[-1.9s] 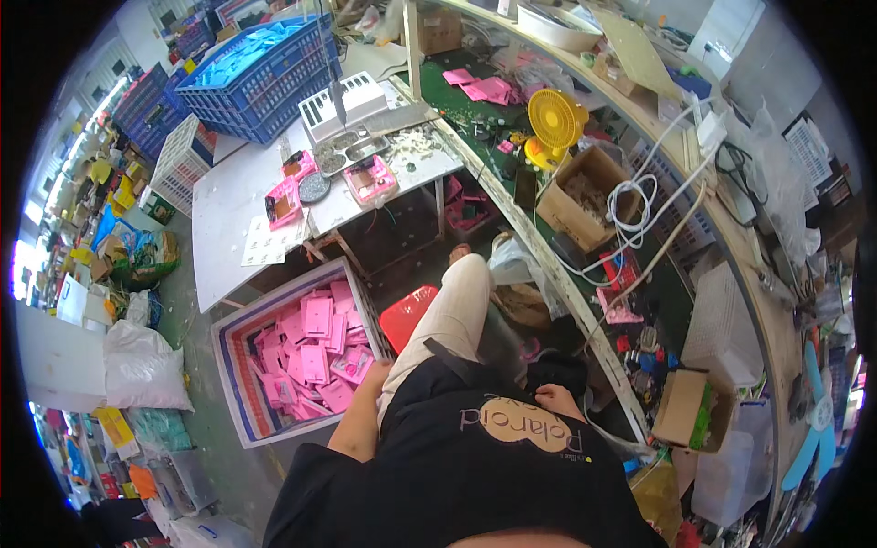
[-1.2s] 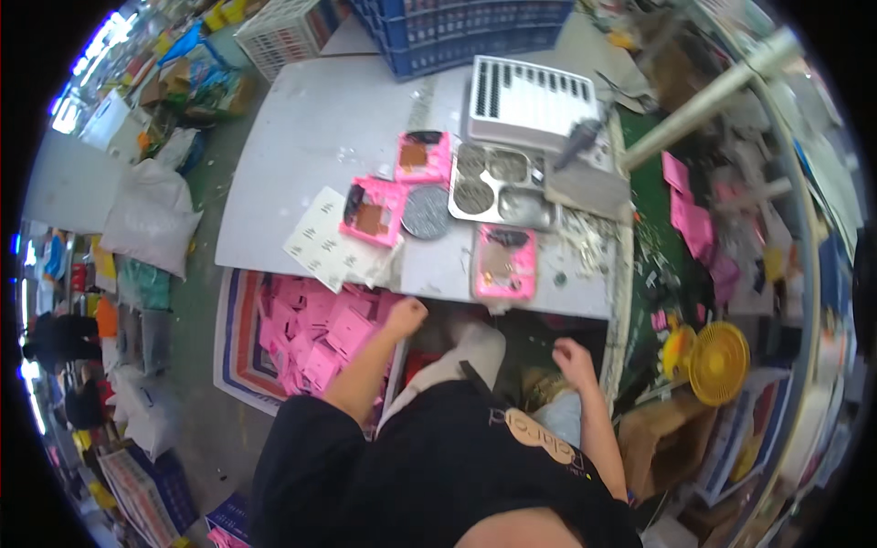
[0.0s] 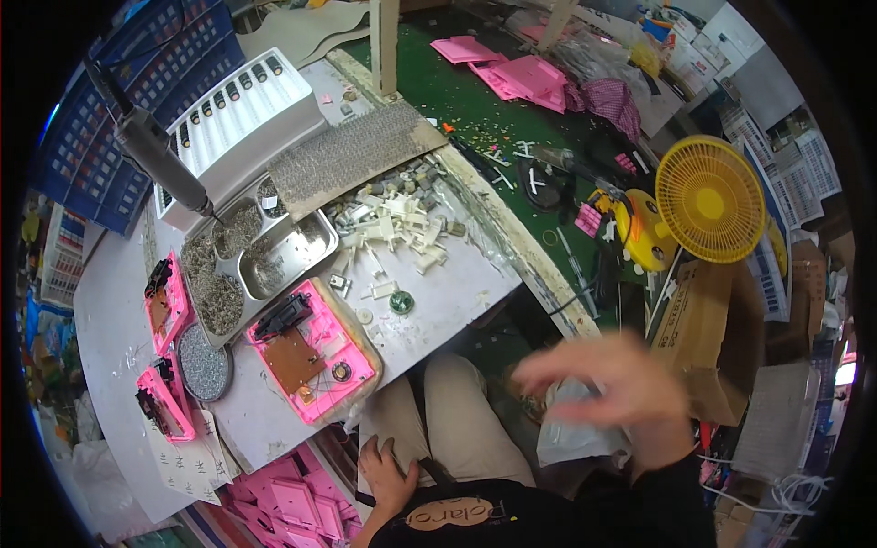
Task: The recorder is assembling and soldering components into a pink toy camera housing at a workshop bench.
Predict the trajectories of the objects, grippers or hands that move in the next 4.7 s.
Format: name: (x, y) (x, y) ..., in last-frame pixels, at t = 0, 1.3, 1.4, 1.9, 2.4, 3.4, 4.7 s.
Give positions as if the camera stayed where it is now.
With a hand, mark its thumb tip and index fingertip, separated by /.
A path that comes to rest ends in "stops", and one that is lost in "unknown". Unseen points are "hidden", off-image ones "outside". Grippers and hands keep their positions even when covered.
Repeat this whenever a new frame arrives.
pink plastic cover panel: (528, 75) (519, 33) (495, 60) (484, 190) (481, 172) (516, 87) (469, 112)
left hand: (415, 464)/(389, 440) (376, 463)/(380, 464) (375, 456)/(380, 459) (383, 458)/(391, 459) (369, 446)/(382, 448) (324, 468)/(321, 456) (352, 291)/(346, 279)
right hand: (547, 416)/(522, 367) (531, 49)/(535, 46) (535, 86)/(534, 75) (518, 223)/(513, 198) (527, 203)/(513, 177) (511, 103)/(515, 93) (442, 282)/(437, 272)

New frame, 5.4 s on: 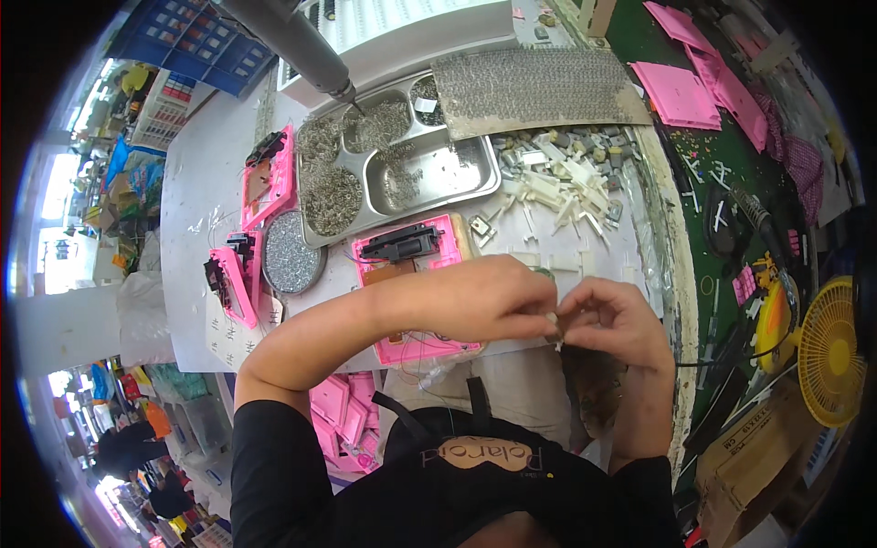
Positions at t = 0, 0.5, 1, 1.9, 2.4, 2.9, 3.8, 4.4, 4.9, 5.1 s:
small metal motor: (559, 326) (580, 314) (583, 288) (577, 277) (560, 270) (543, 293) (466, 356) (453, 368) (487, 332) (521, 281)
left hand: (544, 329)/(537, 315) (513, 118)/(505, 115) (523, 112)/(517, 105) (524, 115)/(513, 108) (458, 216)/(458, 201) (453, 365)/(453, 344) (444, 364)/(433, 352) (436, 373)/(424, 362) (437, 326)/(428, 315) (456, 295)/(452, 282)
right hand: (564, 338)/(560, 312) (587, 330)/(570, 286) (583, 309)/(580, 272) (575, 298)/(575, 261) (562, 287)/(557, 260) (535, 319)/(532, 273) (461, 357)/(454, 318) (455, 383)/(443, 366) (490, 342)/(479, 324) (515, 297)/(517, 271)

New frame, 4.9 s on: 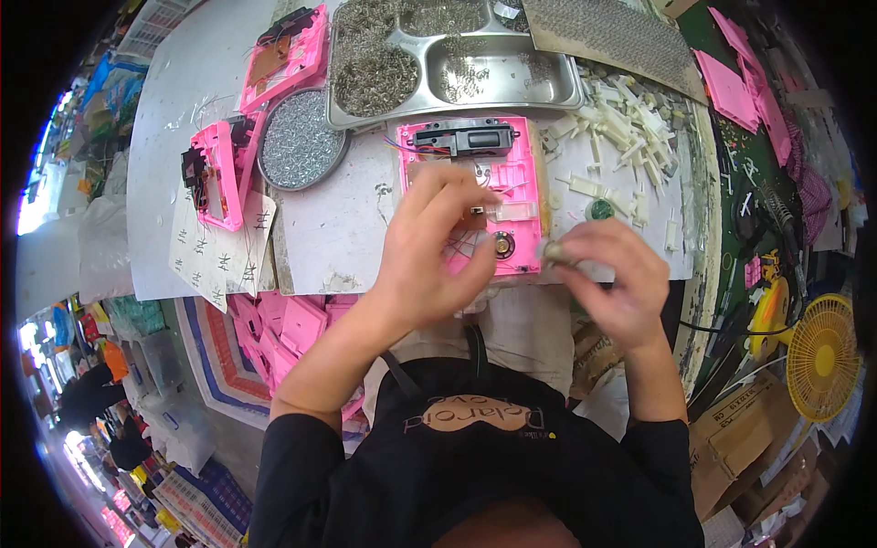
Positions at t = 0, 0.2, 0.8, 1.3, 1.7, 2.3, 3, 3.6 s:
small metal motor: (558, 253) (596, 206) (520, 176) (501, 178) hidden hidden (517, 173) (517, 173)
black soldering iron: (803, 224) (803, 224) (803, 224) (803, 224) (803, 224) (803, 224) (803, 224) (727, 295)
thin colored wires: (404, 145) (404, 145) (431, 162) (435, 173) (415, 179) (484, 165) (491, 171) (489, 183)
left hand: (496, 240)/(493, 224) (512, 210)/(515, 193) (421, 179)/(415, 166) (433, 203)/(430, 200) (420, 209)/(407, 176) (484, 173)/(490, 155) (476, 172)/(472, 169) (498, 190)/(495, 182)
right hand: (557, 266)/(565, 240) (589, 222)/(600, 193) (526, 188)/(529, 165) (510, 176)/(508, 157) (467, 166)/(467, 159) (506, 167)/(507, 156) (773, 258)/(776, 253) (730, 296)/(733, 285)

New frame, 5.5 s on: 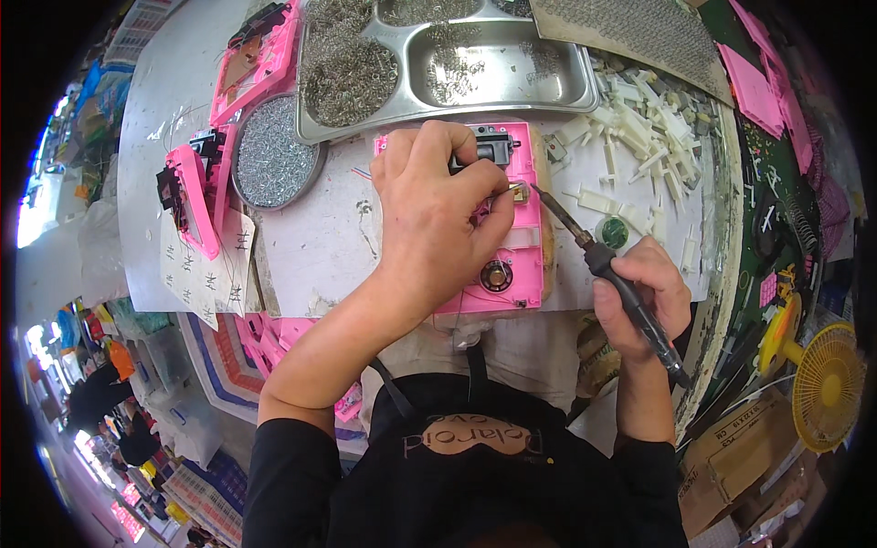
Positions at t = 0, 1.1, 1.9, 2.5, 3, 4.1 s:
black soldering iron: (617, 284) (625, 296) (610, 292) (623, 295) (636, 296) (635, 293)
left hand: (496, 199)/(493, 189) (501, 215)/(505, 203) (508, 209)/(508, 198) (509, 209)/(508, 197) (506, 209)/(502, 198) (495, 205)/(495, 193)
right hand: (590, 281)/(619, 260) (597, 294)/(625, 275) (582, 288)/(607, 273) (594, 291)/(622, 276) (606, 288)/(633, 275) (609, 291)/(638, 272)

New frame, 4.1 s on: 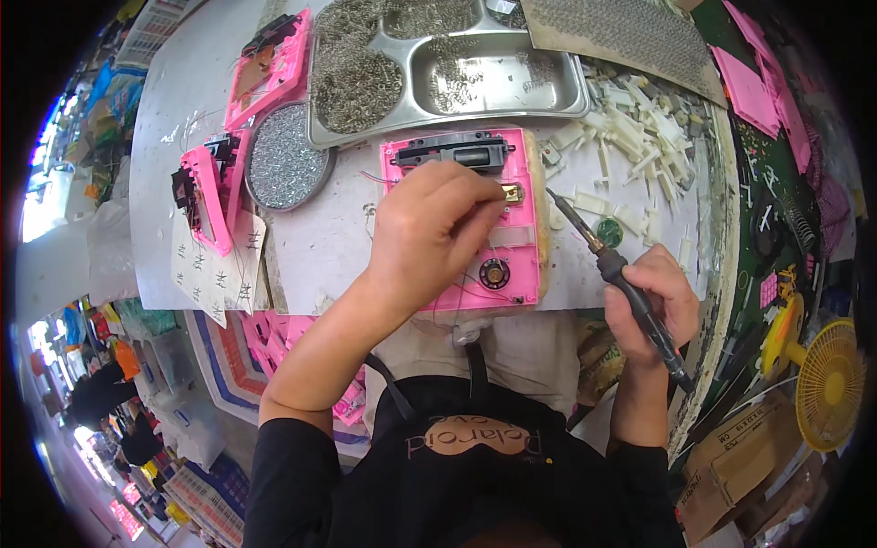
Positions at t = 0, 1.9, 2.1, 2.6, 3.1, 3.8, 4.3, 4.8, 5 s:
black soldering iron: (625, 286) (613, 283) (612, 283) (613, 281) (615, 281) (631, 265) (503, 136) (514, 146) (592, 195)
thin colored wires: hidden hidden hidden hidden hidden (433, 179) (462, 161) (468, 165) (469, 180)
left hand: (492, 207)/(492, 195) (499, 209)/(500, 198) (498, 208)/(498, 197) (500, 211)/(498, 201) (496, 210)/(498, 197) (414, 201)/(412, 187) (463, 182)/(462, 174) (460, 182)/(455, 178) (463, 188)/(451, 185)
right hand: (603, 288)/(630, 268) (591, 287)/(615, 267) (592, 286)/(616, 266) (592, 285)/(617, 265) (591, 287)/(624, 269) (611, 279)/(644, 255) (470, 169)/(476, 94) (484, 176)/(502, 111) (557, 208)/(590, 167)

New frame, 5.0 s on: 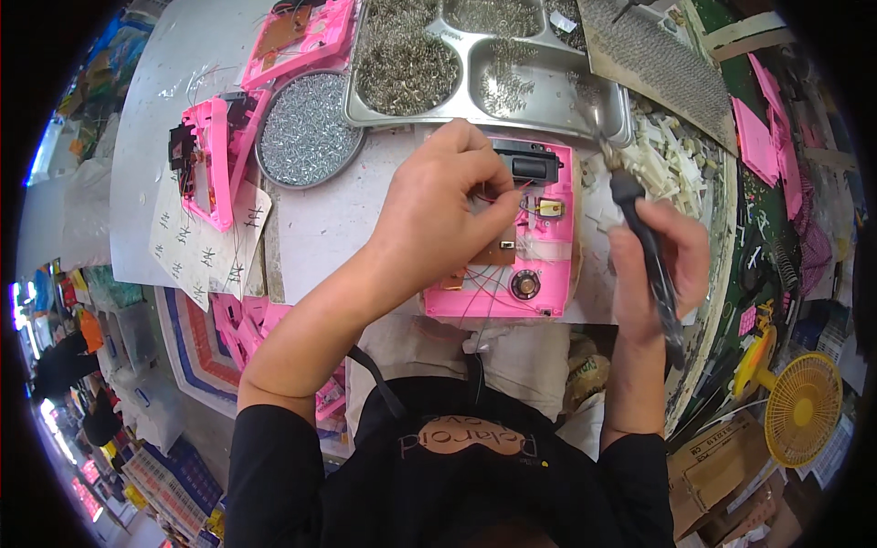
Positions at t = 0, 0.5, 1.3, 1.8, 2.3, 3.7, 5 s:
black soldering iron: (637, 226) (603, 279) (604, 277) (597, 269) (600, 270) (660, 283) (633, 315)
thin colored wires: (515, 189) (516, 187) (513, 187) (511, 187) (513, 187) (476, 184) (476, 184)
left hand: (507, 195)/(495, 190) (495, 196)/(485, 189) (496, 192)/(485, 187) (497, 190)/(486, 185) (496, 190)/(486, 188) (527, 251)/(535, 242) (502, 261)/(510, 253)
right hand: (602, 232)/(641, 201) (580, 280)/(604, 260) (583, 279)/(602, 264) (579, 268)/(595, 250) (581, 271)/(601, 252) (637, 298)/(670, 275) (625, 328)/(631, 305)

